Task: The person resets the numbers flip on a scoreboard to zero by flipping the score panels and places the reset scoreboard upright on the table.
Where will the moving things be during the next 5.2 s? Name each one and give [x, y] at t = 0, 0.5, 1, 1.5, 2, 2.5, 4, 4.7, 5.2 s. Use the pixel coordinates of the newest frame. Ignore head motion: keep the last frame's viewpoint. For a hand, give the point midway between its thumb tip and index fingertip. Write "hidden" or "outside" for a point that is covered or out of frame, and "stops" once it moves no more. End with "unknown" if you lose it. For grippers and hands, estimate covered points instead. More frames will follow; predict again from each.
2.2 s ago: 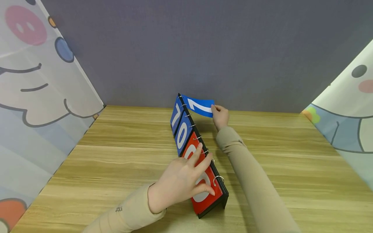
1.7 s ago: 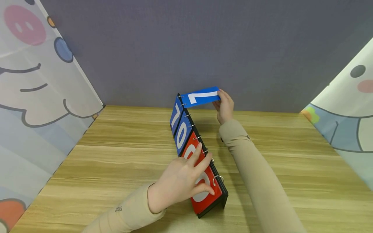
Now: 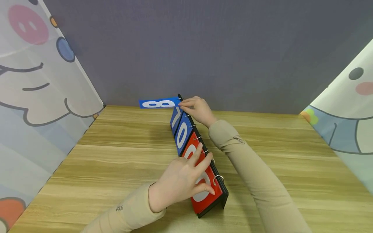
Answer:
right hand: [178, 106] [177, 110] [179, 104] [193, 107] [190, 115] [192, 117] [198, 119] [203, 117] [205, 115]

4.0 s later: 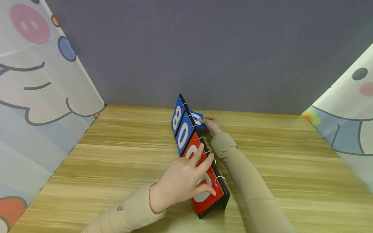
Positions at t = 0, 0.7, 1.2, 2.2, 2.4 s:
right hand: [199, 119] [204, 117] [206, 115] [217, 88] [215, 81]

